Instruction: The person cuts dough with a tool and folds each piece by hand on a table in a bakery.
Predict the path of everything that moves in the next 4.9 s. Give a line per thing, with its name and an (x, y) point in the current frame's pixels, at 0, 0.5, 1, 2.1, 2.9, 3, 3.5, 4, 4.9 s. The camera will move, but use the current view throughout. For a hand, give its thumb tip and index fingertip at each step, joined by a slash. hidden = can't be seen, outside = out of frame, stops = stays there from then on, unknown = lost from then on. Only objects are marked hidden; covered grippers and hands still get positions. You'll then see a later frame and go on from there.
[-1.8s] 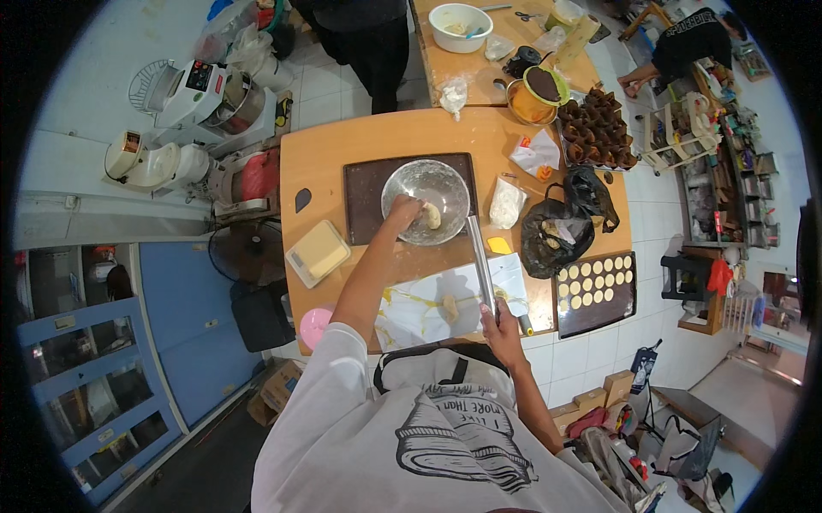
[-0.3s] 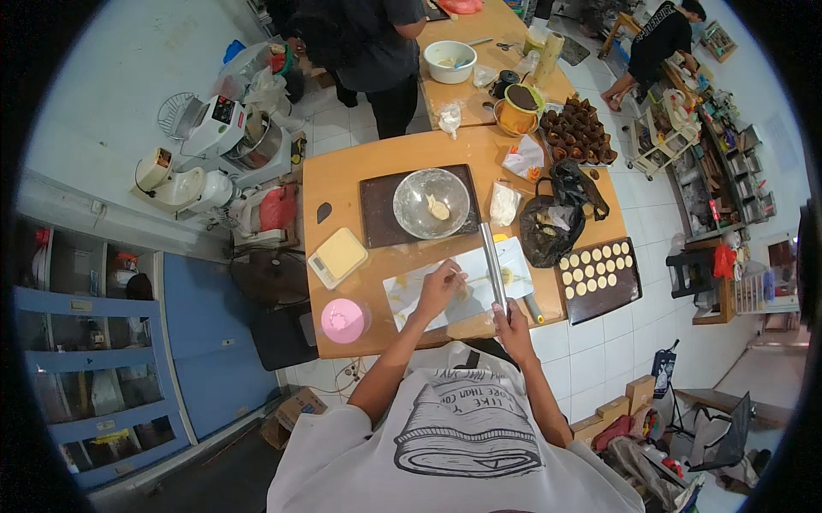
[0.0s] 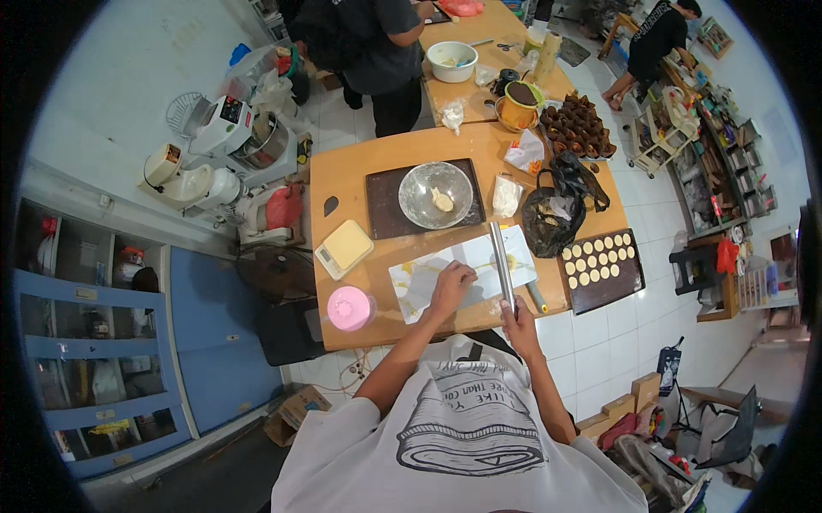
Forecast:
metal rolling pin: (503, 271) (512, 277) (498, 276) (491, 267) (462, 282) (463, 281) (459, 292) (466, 294) (495, 292)
small piece of dough: (465, 272) (463, 274) (464, 273) (454, 281) (446, 283) (446, 283) (446, 283) (446, 283) (449, 276)
left hand: (473, 277)/(472, 275) (457, 277)/(456, 276) (454, 278)/(453, 277) (445, 279)/(450, 271) (440, 274)/(438, 265) (437, 259)/(431, 250) (456, 246)/(453, 234) (457, 238)/(453, 224) (449, 274)/(451, 267)
right hand: (503, 303)/(502, 306) (507, 309)/(507, 314) (498, 309)/(502, 309) (495, 302)/(500, 301) (475, 312)/(483, 305) (475, 313)/(484, 307) (470, 324)/(480, 318) (476, 307)/(475, 320) (509, 302)/(499, 325)

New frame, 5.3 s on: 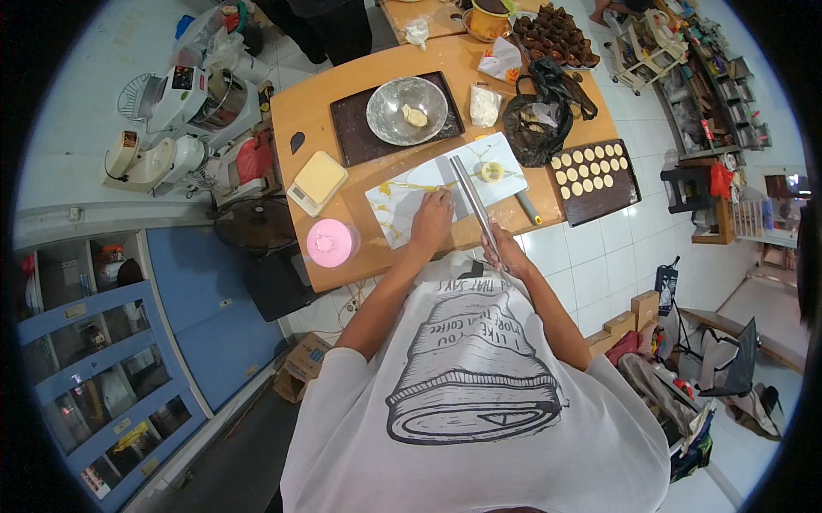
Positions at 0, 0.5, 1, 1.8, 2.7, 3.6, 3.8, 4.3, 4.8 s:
metal rolling pin: (477, 208) (448, 199) (453, 211) (467, 204) (451, 209) (470, 200) (461, 194) (476, 181) (460, 206)
left hand: (449, 205)/(450, 193) (417, 162)/(411, 151) (438, 155)/(431, 143) (449, 182)/(443, 181) (432, 160)/(426, 156) (437, 152)/(429, 149) (455, 179)/(447, 177) (443, 202)/(437, 194) (434, 171)/(421, 160)
right hand: (494, 218)/(487, 244) (473, 228)/(480, 233) (475, 232)/(484, 237) (484, 209)/(487, 237) (474, 235)/(486, 245) (481, 224)/(487, 251) (475, 218)/(488, 240) (500, 199)/(517, 220) (487, 221)/(497, 222)

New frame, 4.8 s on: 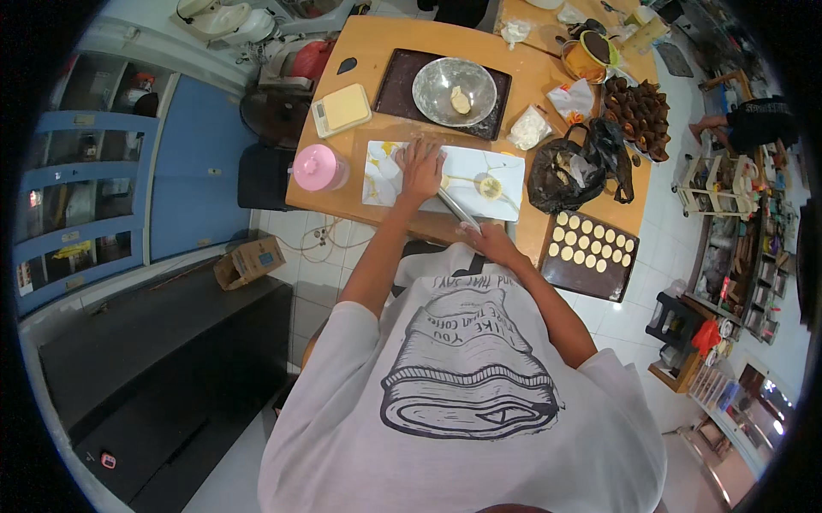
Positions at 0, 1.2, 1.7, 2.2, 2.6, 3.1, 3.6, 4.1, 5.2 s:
metal rolling pin: (448, 201) (466, 202) (463, 204) (441, 202) (439, 203) (443, 203) (448, 188) (458, 202) (435, 210)
small piece of dough: hidden (449, 174) (434, 173) (431, 174) (431, 174) (431, 174) (431, 174) (434, 175) (435, 184)
left hand: (445, 157)/(439, 141) (459, 144)/(455, 135) (426, 160)/(440, 165) (435, 145)/(435, 141) (457, 155)/(456, 145) (473, 148)/(459, 135) (430, 147)/(427, 144) (422, 163)/(438, 164) (463, 158)/(457, 146)
right hand: (463, 228)/(474, 235) (465, 224)/(454, 253) (466, 222)/(450, 251) (441, 235)/(450, 250) (443, 228)/(447, 244) (451, 221)/(452, 247) (453, 216)/(452, 248) (461, 219)/(446, 250) (437, 233)/(441, 242)

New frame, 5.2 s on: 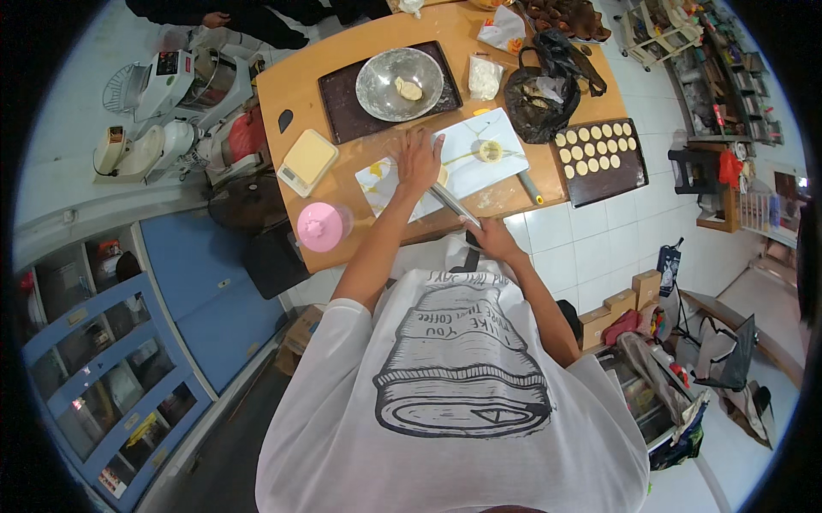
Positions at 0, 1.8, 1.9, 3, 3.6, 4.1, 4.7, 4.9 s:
metal rolling pin: (448, 200) (449, 191) (449, 191) (485, 152) (487, 157) (499, 152) (500, 158) (489, 164)
left hand: (443, 139)/(430, 132) (437, 141)/(429, 125) (439, 139)/(431, 123) (436, 170)/(437, 158) (411, 182)/(407, 181) (435, 188)/(431, 180) (457, 197)/(441, 178) (431, 190)/(414, 184)
right hand: (464, 219)/(470, 224) (467, 218)/(480, 214) (466, 218)/(480, 215) (496, 174)/(512, 195) (501, 178)/(520, 194) (515, 174)/(532, 189) (518, 181)/(535, 193) (516, 189)/(529, 194)

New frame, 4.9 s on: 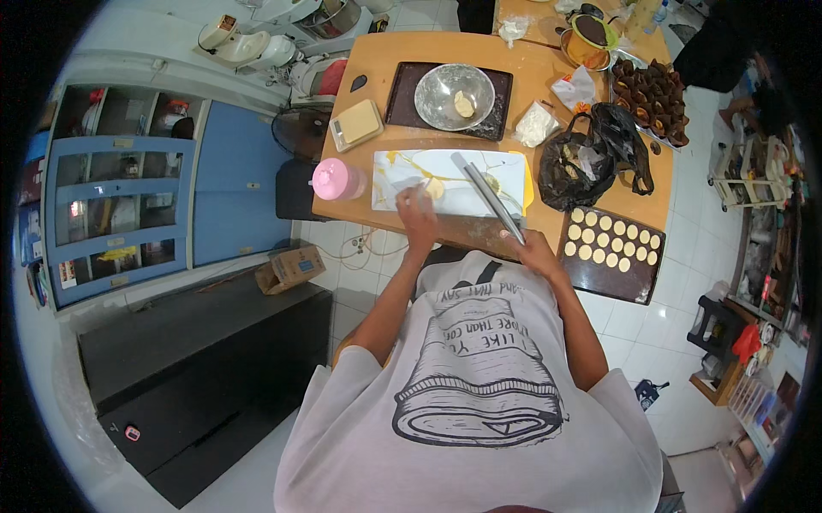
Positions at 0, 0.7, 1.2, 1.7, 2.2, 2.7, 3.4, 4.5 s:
metal rolling pin: (492, 201) (450, 201) (460, 194) (476, 186) (484, 192) (447, 202) (456, 199) (475, 192)
left hand: (430, 196)/(421, 184) (440, 157)/(434, 143) (453, 137)/(454, 131) (442, 186)/(445, 179) (435, 183)/(433, 177) (415, 160)/(412, 153) (449, 148)/(444, 136) (432, 185)/(434, 184)
right hand: (502, 234)/(515, 246) (466, 229)/(487, 234) (472, 224)/(484, 245) (485, 216)/(492, 240) (498, 224)/(508, 246) (472, 228)/(485, 232) (469, 224)/(485, 236) (491, 220)/(501, 244)

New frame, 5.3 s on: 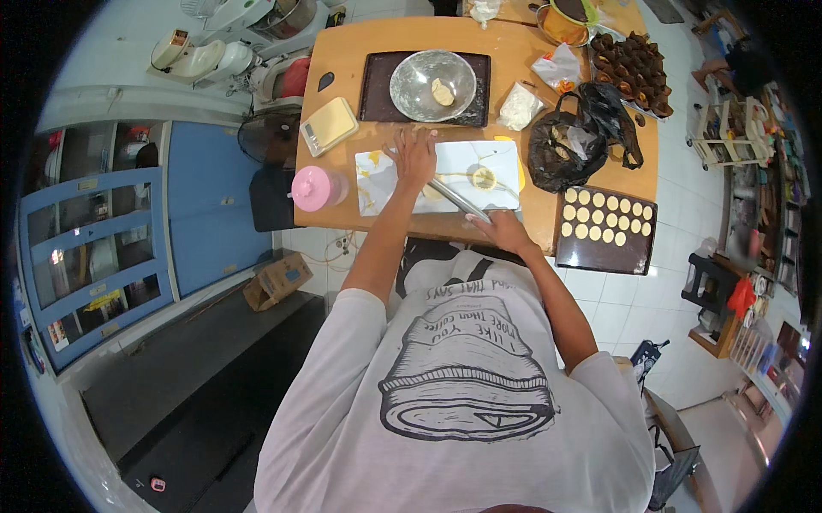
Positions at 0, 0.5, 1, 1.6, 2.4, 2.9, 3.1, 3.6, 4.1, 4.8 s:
metal rolling pin: (451, 195) (458, 188) (472, 182) (444, 197) (452, 196) (482, 182) (480, 181) (463, 184) (455, 193) (483, 181)
left hand: (433, 135)/(424, 129) (418, 129)/(417, 127) (438, 182)/(429, 173) (407, 169)/(403, 168) (452, 127)/(443, 120) (433, 192)/(425, 188) (436, 185)/(430, 183) (413, 146)/(414, 142) (443, 138)/(434, 131) (442, 180)/(442, 168)
right hand: (471, 219)/(492, 227) (480, 202)/(493, 229) (494, 198)/(498, 226) (471, 222)/(480, 225) (466, 219)/(476, 235) (499, 204)/(504, 235) (497, 204)/(506, 233) (483, 218)/(495, 225) (472, 216)/(481, 226) (504, 200)/(507, 232)

